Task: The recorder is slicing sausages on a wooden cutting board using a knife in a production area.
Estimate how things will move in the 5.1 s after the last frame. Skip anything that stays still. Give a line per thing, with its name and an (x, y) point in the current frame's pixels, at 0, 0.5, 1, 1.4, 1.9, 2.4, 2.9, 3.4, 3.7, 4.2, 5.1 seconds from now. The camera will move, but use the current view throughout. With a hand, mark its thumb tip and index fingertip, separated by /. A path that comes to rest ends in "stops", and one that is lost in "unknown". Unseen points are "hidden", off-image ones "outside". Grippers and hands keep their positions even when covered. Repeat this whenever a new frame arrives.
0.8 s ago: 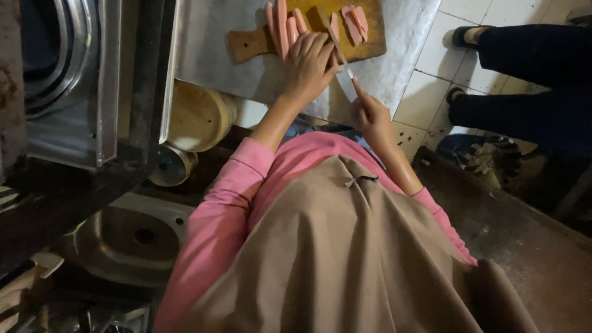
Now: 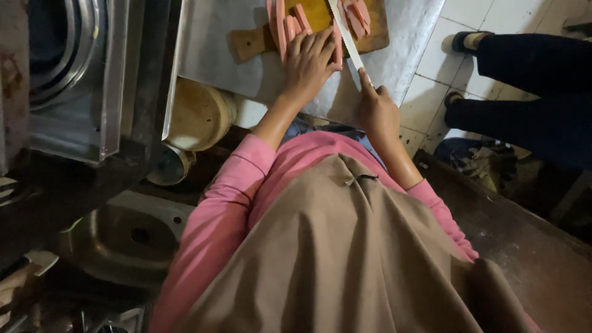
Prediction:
kitchen knife: (352, 50) (346, 70) (344, 60) (352, 62) (346, 70) (342, 63) (355, 53) (345, 63) (342, 65) (349, 49) (340, 53)
left hand: (340, 64)/(332, 42) (336, 63)/(331, 45) (342, 65)/(334, 39) (342, 65)/(335, 37) (334, 62)/(331, 40) (340, 63)/(333, 39) (339, 53)/(335, 32) (335, 56)/(334, 40) (334, 55)/(334, 38) (336, 55)/(332, 43) (331, 55)/(333, 40)
right hand: (366, 97)/(362, 71) (358, 116)/(355, 92) (361, 110)/(354, 80) (362, 102)/(358, 79) (354, 107)/(351, 86) (355, 107)/(350, 81) (367, 98)/(366, 73) (355, 108)/(353, 81) (354, 112)/(350, 85) (354, 91)/(352, 68) (347, 100)/(346, 69)

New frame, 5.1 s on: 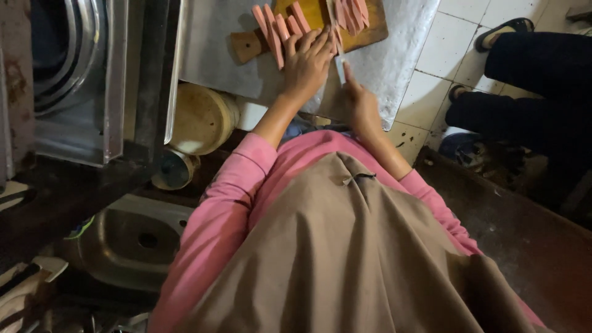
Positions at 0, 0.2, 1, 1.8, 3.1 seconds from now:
kitchen knife: (339, 51) (350, 49) (340, 56) (340, 54) (345, 61)

